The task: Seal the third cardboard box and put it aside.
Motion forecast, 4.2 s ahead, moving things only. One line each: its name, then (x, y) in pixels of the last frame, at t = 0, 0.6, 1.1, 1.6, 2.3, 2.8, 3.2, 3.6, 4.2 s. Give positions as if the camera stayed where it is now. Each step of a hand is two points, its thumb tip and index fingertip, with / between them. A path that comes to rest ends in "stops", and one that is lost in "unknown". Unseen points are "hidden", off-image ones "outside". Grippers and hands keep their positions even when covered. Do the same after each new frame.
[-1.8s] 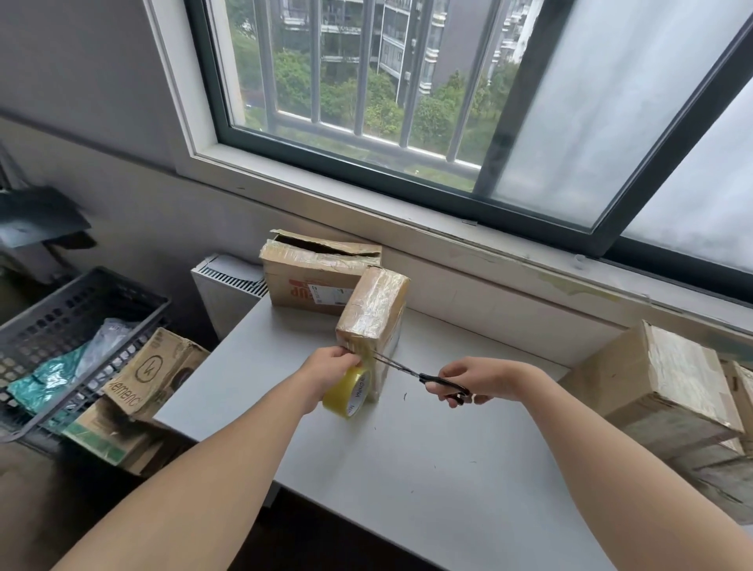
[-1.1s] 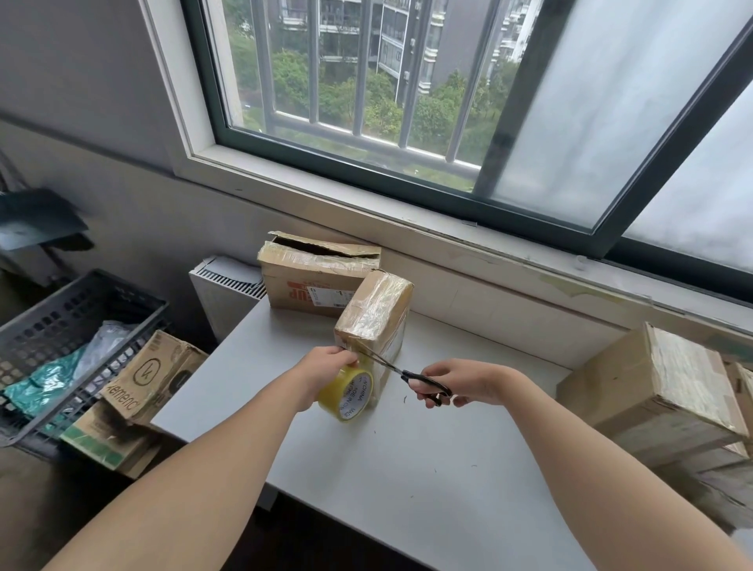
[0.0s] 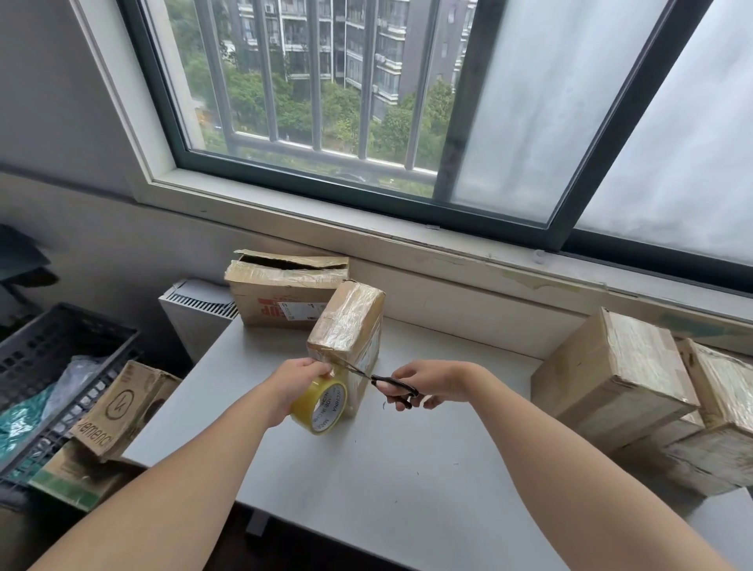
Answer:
black-handled scissors: (379, 379) (373, 381) (369, 379) (365, 379) (346, 358) (403, 429) (393, 452) stops
yellowish packing tape roll: (320, 404) (319, 408) (311, 410) (319, 407) (329, 427) (308, 439) (324, 430) (282, 418) (248, 367)
small cardboard box with white label: (348, 338) (348, 338) (348, 338) (348, 338) (348, 338) (348, 338) (348, 338) (330, 335) (316, 331)
left hand: (332, 366)/(332, 375) (330, 369)/(328, 378) (322, 370)/(323, 381) (329, 368)/(330, 378) (342, 391)/(340, 400) (331, 401)/(326, 415) (345, 394)/(341, 408) (308, 383)/(302, 397) (275, 338)/(267, 352)
right hand: (373, 385)/(390, 402) (367, 381)/(382, 402) (363, 388)/(390, 395) (357, 385)/(384, 393) (337, 372)/(367, 374) (396, 445)/(420, 452) (408, 413)/(416, 430) (295, 305)/(306, 293) (271, 332)/(301, 290)

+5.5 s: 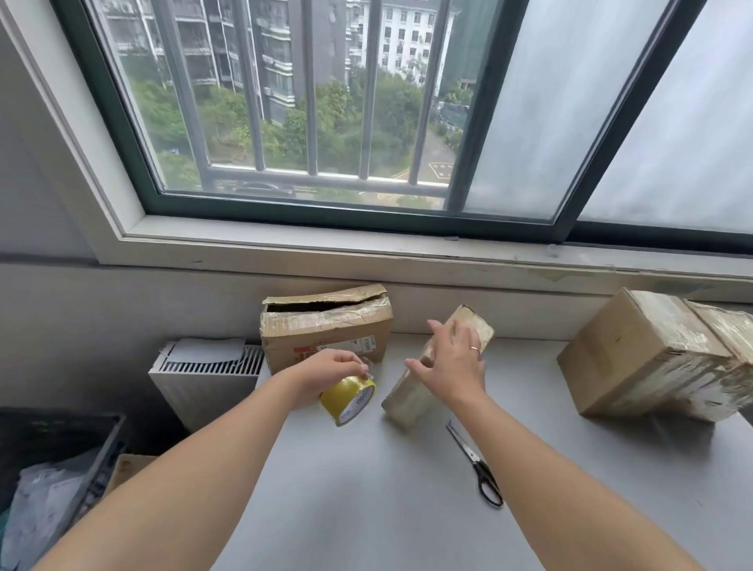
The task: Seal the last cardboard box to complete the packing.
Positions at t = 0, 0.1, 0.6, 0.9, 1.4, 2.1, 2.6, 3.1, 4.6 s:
yellowish packing tape roll: (348, 399) (358, 391) (457, 362) (522, 365) (536, 346) (384, 326) (363, 313) (358, 316) (413, 343)
small cardboard box with white label: (435, 369) (447, 364) (521, 347) (605, 345) (618, 363) (591, 349) stops
cardboard box with red lettering: (326, 330) (326, 330) (326, 330) (326, 330) (326, 330) (326, 330) (326, 330) (326, 330) (331, 350)
left hand: (367, 368)/(367, 379) (375, 360)/(377, 370) (469, 335)/(473, 344) (533, 341)/(535, 350) (545, 333)/(549, 332) (400, 307)/(403, 303) (368, 298)/(368, 288) (368, 294)/(367, 292) (307, 345)/(360, 324)
right hand: (409, 361)/(430, 327) (423, 363)/(449, 324) (508, 333)/(502, 325) (583, 346)/(574, 325) (572, 318)/(567, 312) (396, 292)/(400, 293) (366, 277)/(369, 279) (370, 255)/(375, 258) (424, 279)/(441, 287)

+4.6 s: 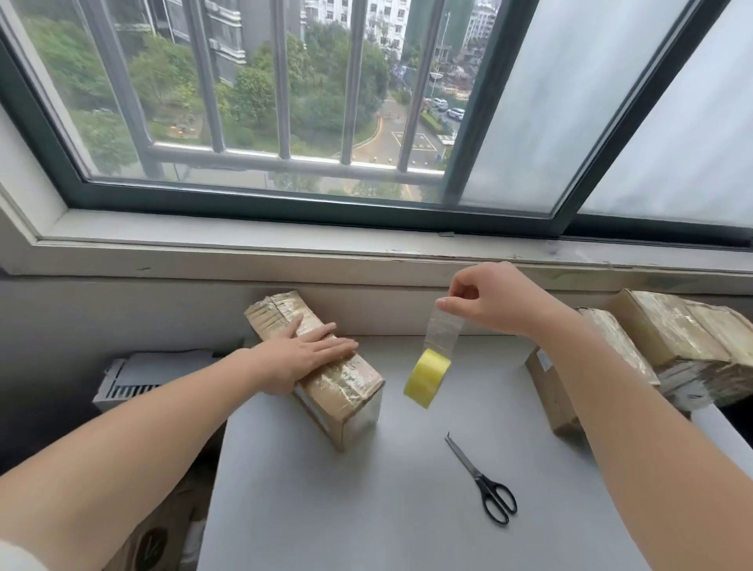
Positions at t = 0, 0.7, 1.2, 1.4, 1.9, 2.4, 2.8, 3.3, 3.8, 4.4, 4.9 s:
yellowish packing tape roll: (427, 378) (398, 393) (422, 400) (433, 393) (443, 410) (450, 413) (435, 433) (386, 453) (380, 461) (375, 489) (418, 464)
cardboard box with red lettering: (320, 372) (321, 376) (340, 403) (346, 405) (341, 399) (333, 384) (314, 365) (318, 366) (321, 366) (351, 372) (351, 375)
left hand: (292, 368)/(354, 343) (331, 362)/(276, 321) (336, 387)/(359, 329) (388, 397)/(366, 341) (372, 396)/(385, 334) (333, 398)/(372, 330) (308, 387)/(357, 338) (368, 404)/(366, 352) (374, 409)/(375, 365) (363, 432)/(372, 408) (378, 423)/(382, 407)
right hand: (438, 301)/(457, 309) (396, 316)/(414, 324) (426, 323)/(456, 334) (429, 319)/(457, 329) (449, 343)/(473, 348) (445, 345)/(476, 353) (429, 360)/(457, 363) (399, 403)/(409, 401) (386, 403)/(392, 399) (380, 420)/(384, 414) (414, 364)/(444, 366)

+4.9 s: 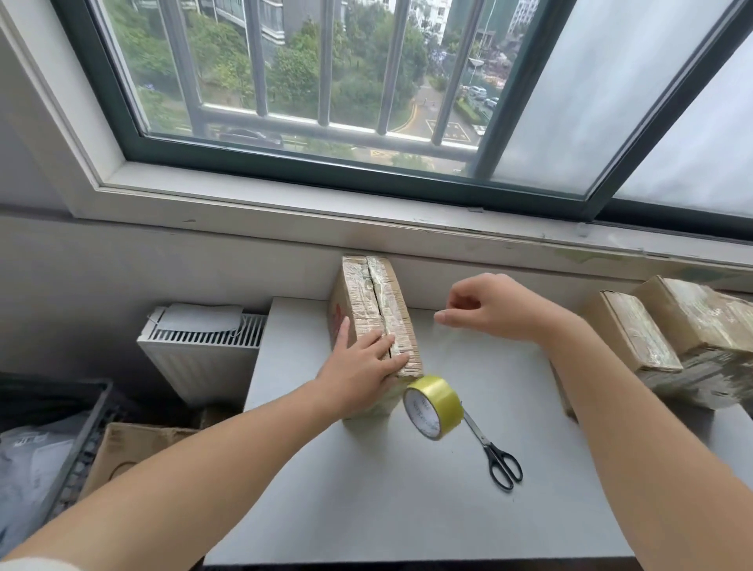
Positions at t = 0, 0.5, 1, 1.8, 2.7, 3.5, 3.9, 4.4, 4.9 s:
yellowish packing tape roll: (432, 407) (452, 360) (478, 400) (517, 497) (437, 415) (412, 419) (414, 419) (420, 414) (467, 387)
cardboard box with red lettering: (372, 333) (373, 352) (383, 352) (433, 351) (390, 340) (392, 343) (393, 342) (398, 340) (408, 345)
left hand: (395, 376)/(399, 364) (365, 281)/(303, 270) (385, 309)/(338, 282) (455, 390)/(448, 348) (390, 291)/(396, 288) (374, 297)/(392, 293) (374, 298)/(387, 284) (412, 299)/(400, 293) (415, 287)/(415, 276)
right hand: (435, 317)/(464, 321) (474, 316)/(509, 319) (485, 335)/(520, 335) (513, 413)/(522, 410) (436, 331)/(439, 327) (391, 310)/(398, 305) (390, 314)/(396, 308) (440, 301)/(455, 300) (464, 388)/(474, 357)

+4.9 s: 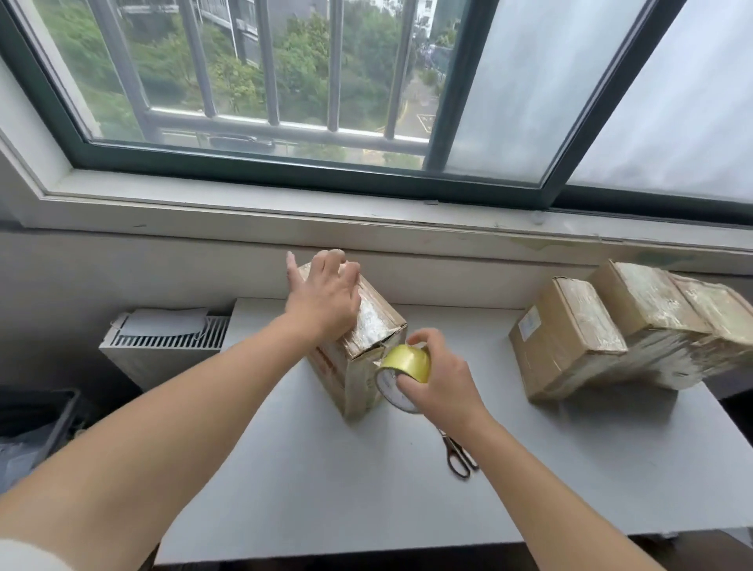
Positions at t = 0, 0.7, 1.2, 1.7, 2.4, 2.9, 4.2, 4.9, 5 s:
yellowish packing tape roll: (402, 378) (438, 256) (382, 258) (318, 230) (306, 216) (290, 226) (345, 246) (260, 245) (261, 244)
cardboard box with red lettering: (352, 339) (409, 347) (373, 344) (386, 344) (375, 338) stops
left hand: (355, 282)/(358, 270) (385, 346)/(375, 269) (343, 355)/(321, 291) (355, 370)/(327, 309) (328, 360)/(323, 296) (337, 300)/(321, 284) (332, 315)/(331, 291) (333, 318)/(323, 291) (332, 317)/(322, 291)
right hand: (398, 378)/(407, 348) (431, 259)/(403, 237) (370, 248)/(338, 251) (292, 230)/(264, 232) (284, 209)/(259, 218) (265, 219)/(241, 226) (331, 233)/(306, 242) (239, 223)/(229, 232) (239, 221)/(227, 233)

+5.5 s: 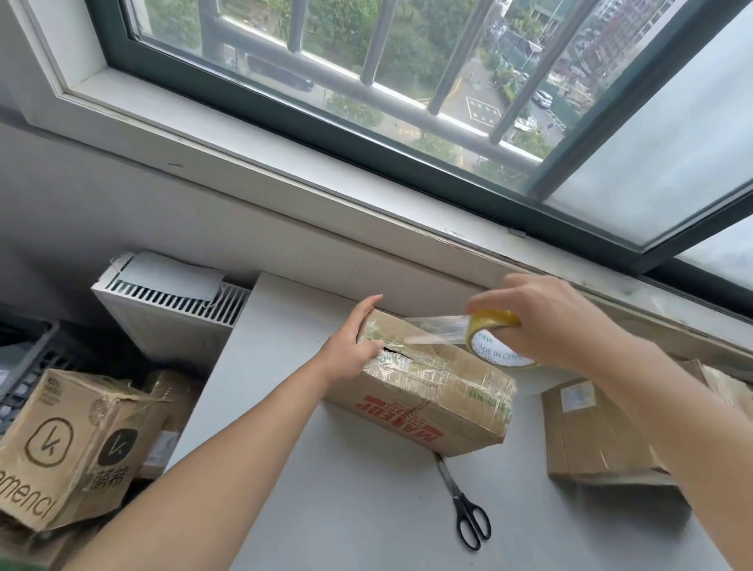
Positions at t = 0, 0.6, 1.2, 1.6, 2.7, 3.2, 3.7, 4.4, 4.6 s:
yellowish packing tape roll: (501, 338) (491, 381) (540, 418) (544, 414) (543, 441) (517, 440) (512, 447) (506, 458) (503, 456)
cardboard box with red lettering: (424, 385) (423, 389) (430, 392) (434, 396) (437, 392) (444, 389) (426, 393) (427, 385) (424, 384)
left hand: (379, 345)/(383, 299) (391, 383)/(399, 324) (392, 388)/(403, 321) (389, 387)/(427, 324) (386, 387)/(420, 321) (438, 420)/(462, 342) (527, 490)/(537, 417) (474, 454)/(494, 363) (464, 451)/(491, 372)
right hand: (490, 322)/(456, 312) (485, 371)/(461, 347) (539, 419)/(517, 373) (547, 423)/(521, 379) (535, 452)/(532, 402) (507, 443)/(518, 400) (504, 452)/(519, 430) (507, 467)/(511, 415) (507, 466)/(505, 415)

